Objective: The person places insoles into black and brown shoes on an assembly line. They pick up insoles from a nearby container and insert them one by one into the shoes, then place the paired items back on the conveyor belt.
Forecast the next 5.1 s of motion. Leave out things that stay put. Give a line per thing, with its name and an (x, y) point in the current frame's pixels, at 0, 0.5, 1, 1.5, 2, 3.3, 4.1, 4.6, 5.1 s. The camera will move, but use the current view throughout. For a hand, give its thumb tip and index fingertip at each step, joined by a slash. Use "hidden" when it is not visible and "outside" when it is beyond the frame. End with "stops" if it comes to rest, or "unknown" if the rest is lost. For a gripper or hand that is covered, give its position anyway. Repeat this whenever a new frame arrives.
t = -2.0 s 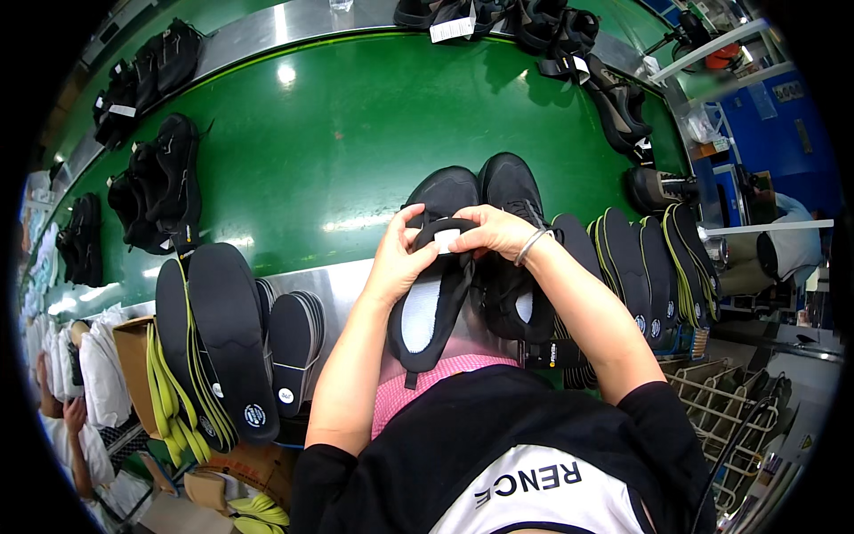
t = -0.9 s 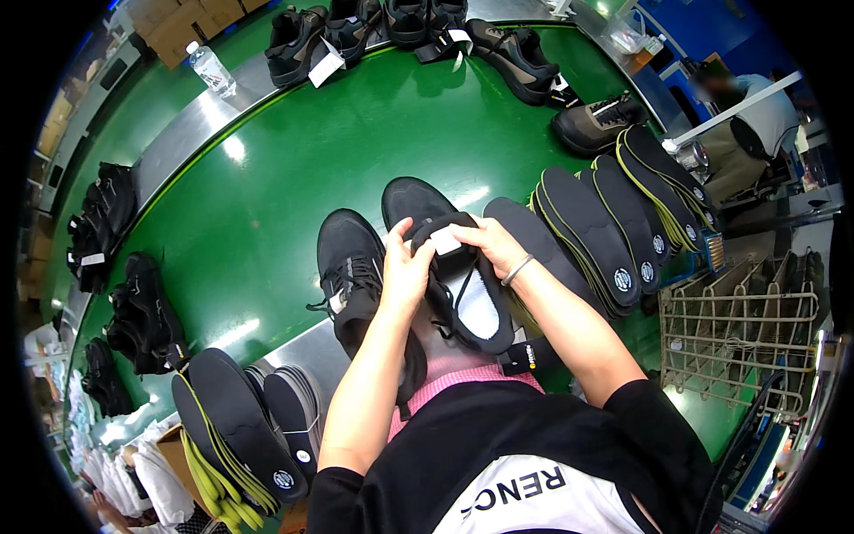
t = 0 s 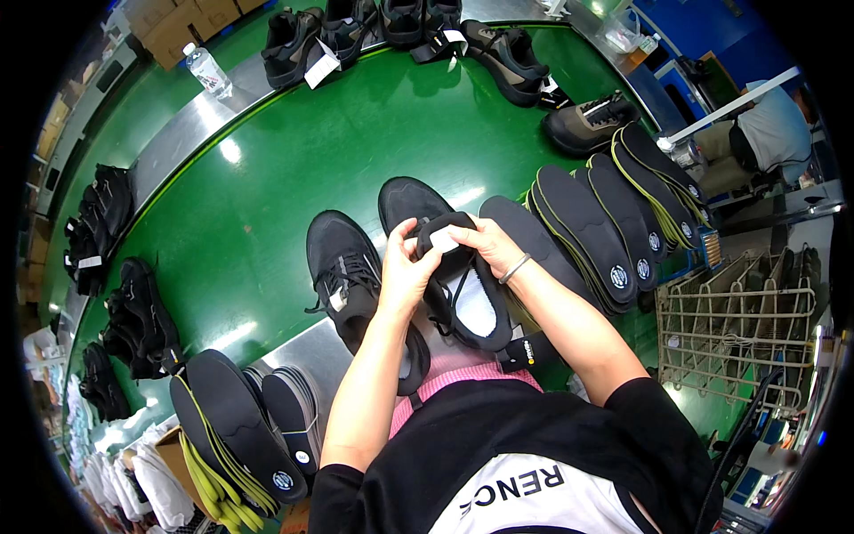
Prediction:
black lace-up shoe: (447, 264) (426, 254) (442, 277) (444, 266) (449, 262) (418, 251) stops
black and yellow insole: hidden hidden (332, 486) (332, 486) (333, 486) (301, 330) (305, 337) stops
black and yellow insole: (531, 244) hidden hidden hidden hidden (476, 261) (440, 328) (436, 317) (433, 308)
left hand: (440, 252)/(414, 221) (430, 370)/(397, 330) (355, 453)/(352, 466) (339, 436)/(337, 459) (358, 463)/(362, 488) (345, 368)/(302, 359) (362, 282)/(355, 272) (373, 274)/(359, 265) (377, 279)/(367, 273)
right hand: (451, 230)/(441, 229) (457, 228)/(456, 205) (458, 242)/(451, 223) (463, 234)/(456, 212) (462, 223)/(457, 201) (501, 272)/(513, 231) (498, 367)/(510, 353) (402, 313)/(399, 294) (425, 326)/(438, 316)

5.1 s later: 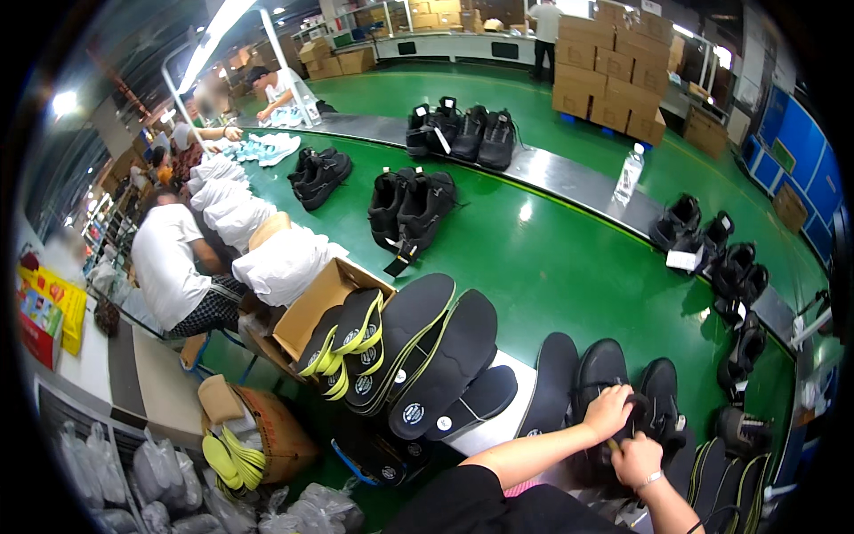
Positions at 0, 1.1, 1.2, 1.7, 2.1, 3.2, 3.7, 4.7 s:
black lace-up shoe: (659, 414) (659, 414) (659, 414) (659, 414) (644, 422) (642, 436) (635, 434) (624, 439)
black and yellow insole: (551, 384) (541, 396) (549, 400) (714, 416) (719, 478) (664, 506) (630, 499) hidden
black and yellow insole: (617, 450) hidden hidden (584, 311) stops
left hand: (630, 403)/(628, 395) (536, 418)/(516, 390) (553, 417)/(539, 390) (659, 490)/(683, 453) (631, 466)/(631, 460) (661, 450)/(663, 439) (656, 444)/(661, 433) (652, 445)/(658, 434)
right hand: (617, 451)/(624, 454) (588, 487)/(593, 457) (590, 484)/(595, 457) (685, 462)/(700, 444) (716, 487)/(708, 480) (658, 497)/(655, 507) (625, 482)/(637, 474) (616, 495)/(615, 491)

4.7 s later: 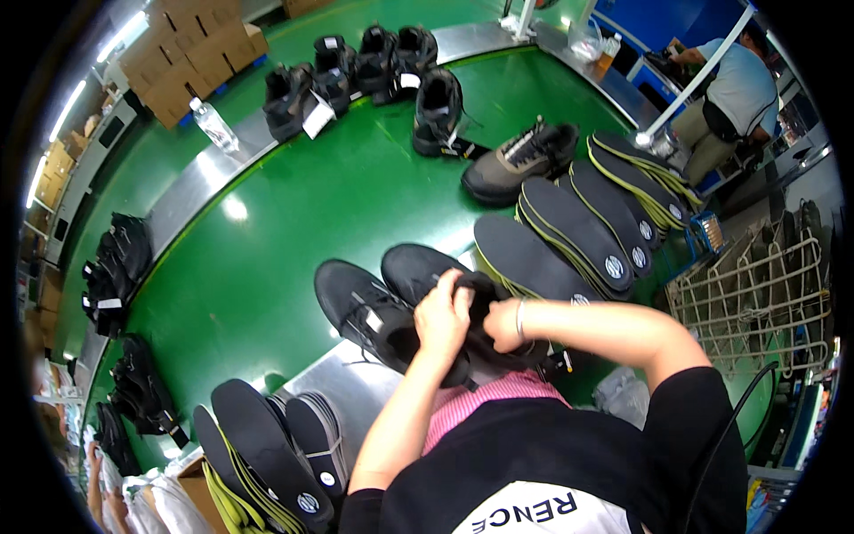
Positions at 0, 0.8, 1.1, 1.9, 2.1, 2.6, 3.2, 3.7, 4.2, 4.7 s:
black lace-up shoe: (374, 320) (363, 315) (332, 298) (204, 287) stops
black lace-up shoe: (447, 296) (436, 297) (400, 287) (261, 275) stops
brown and black shoe: (520, 163) (520, 163) (520, 163) (498, 133) (425, 76) (334, 207) (354, 184) (360, 183) (361, 190) (372, 201)
brown and black shoe: (438, 111) (438, 111) (438, 111) (438, 111) (438, 111) (438, 111) (441, 137) (427, 126) (427, 126) (429, 149)
left hand: (464, 289)/(456, 274) (467, 338)/(422, 304) (413, 313)/(367, 279) (308, 208)/(313, 185) (479, 198)/(513, 160) (348, 236)/(318, 218) (378, 228)/(340, 206) (371, 231)/(345, 205) (366, 240)/(342, 212) (370, 241)/(353, 225)
right hand: (503, 340)/(500, 333) (496, 375)/(485, 356) (436, 357)/(444, 344) (512, 103)/(516, 89) (474, 35)/(464, 34) (369, 217)/(367, 217) (502, 165)/(498, 161) (395, 63)/(413, 55) (413, 66)/(419, 48) (468, 146)/(466, 146)

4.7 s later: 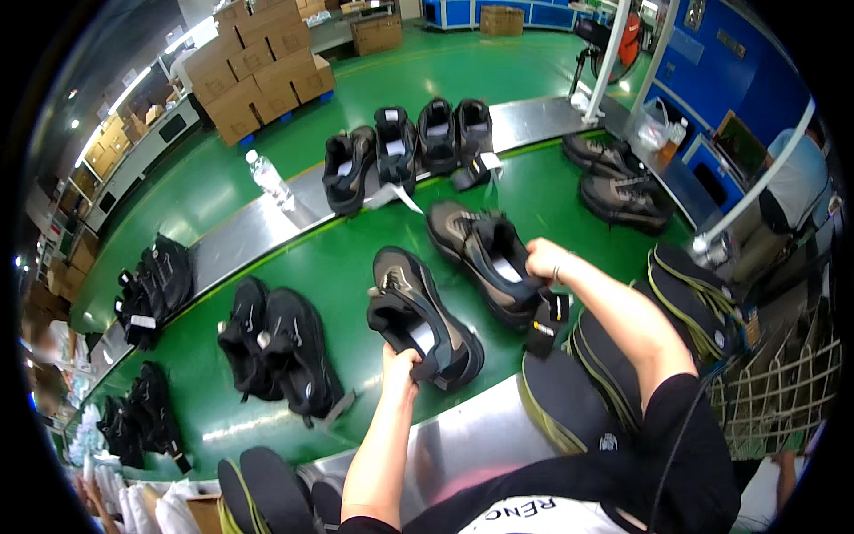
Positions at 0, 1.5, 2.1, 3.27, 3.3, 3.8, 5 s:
brown and black shoe: (424, 318) (432, 500) (431, 499) (430, 499) (430, 499) (384, 524) (554, 490)
brown and black shoe: (488, 260) (433, 413) stops
left hand: (418, 356)/(402, 333) (390, 456)/(384, 435) (395, 461)/(387, 438) (397, 459)/(391, 436) (397, 459)/(391, 436) (321, 469)/(315, 443) (562, 420)/(567, 392)
right hand: (528, 268)/(526, 264) (398, 447)/(402, 437) (396, 442)/(401, 438) (400, 458)/(399, 427) (400, 458)/(399, 428) (361, 520)/(329, 449) (572, 424)/(577, 388)

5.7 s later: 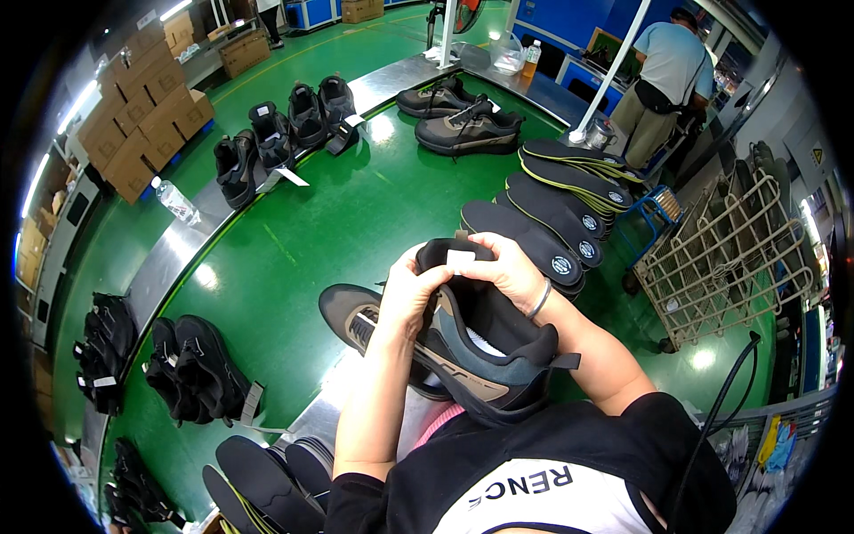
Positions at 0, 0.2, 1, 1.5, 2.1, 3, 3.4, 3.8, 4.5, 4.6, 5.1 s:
brown and black shoe: (480, 336) (480, 337) (366, 403) (384, 402) (386, 399) (386, 396) (348, 393) (323, 383) stops
brown and black shoe: (367, 327) (367, 327) (367, 327) (367, 327) (367, 327) (367, 327) (382, 340) (382, 339) (397, 329) stops
left hand: (452, 267)/(448, 246) (452, 269)/(447, 247) (297, 366)/(286, 350) (318, 379)/(305, 364) (318, 377)/(306, 363) (316, 374)/(302, 361) (313, 386)/(295, 365) (400, 339)/(357, 314) (383, 320)/(362, 303) stops

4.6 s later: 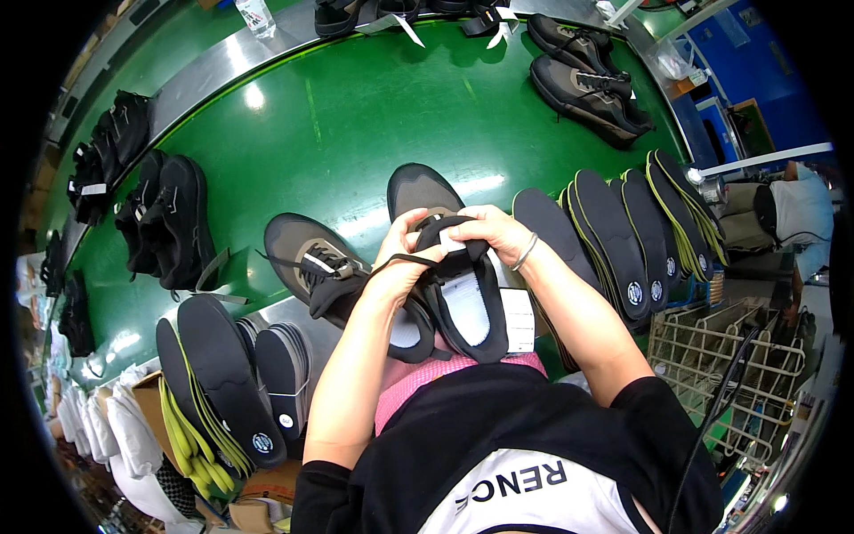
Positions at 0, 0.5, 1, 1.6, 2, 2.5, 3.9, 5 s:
brown and black shoe: (450, 263) (451, 263) (450, 263) (450, 263) (448, 262) (447, 262) (445, 245) (471, 224)
left hand: (447, 251)/(427, 213) (447, 250)/(426, 214) (449, 248)/(427, 213) (450, 248)/(427, 213) (449, 248)/(426, 209) (451, 251)/(428, 211) (441, 218)/(420, 185) (467, 182)/(447, 163)
right hand: (451, 231)/(449, 233) (457, 241)/(445, 229) (457, 244)/(444, 223) (454, 239)/(443, 227) (447, 228)/(442, 229) (450, 232)/(440, 229) (445, 200)/(439, 198) (476, 180)/(470, 161)

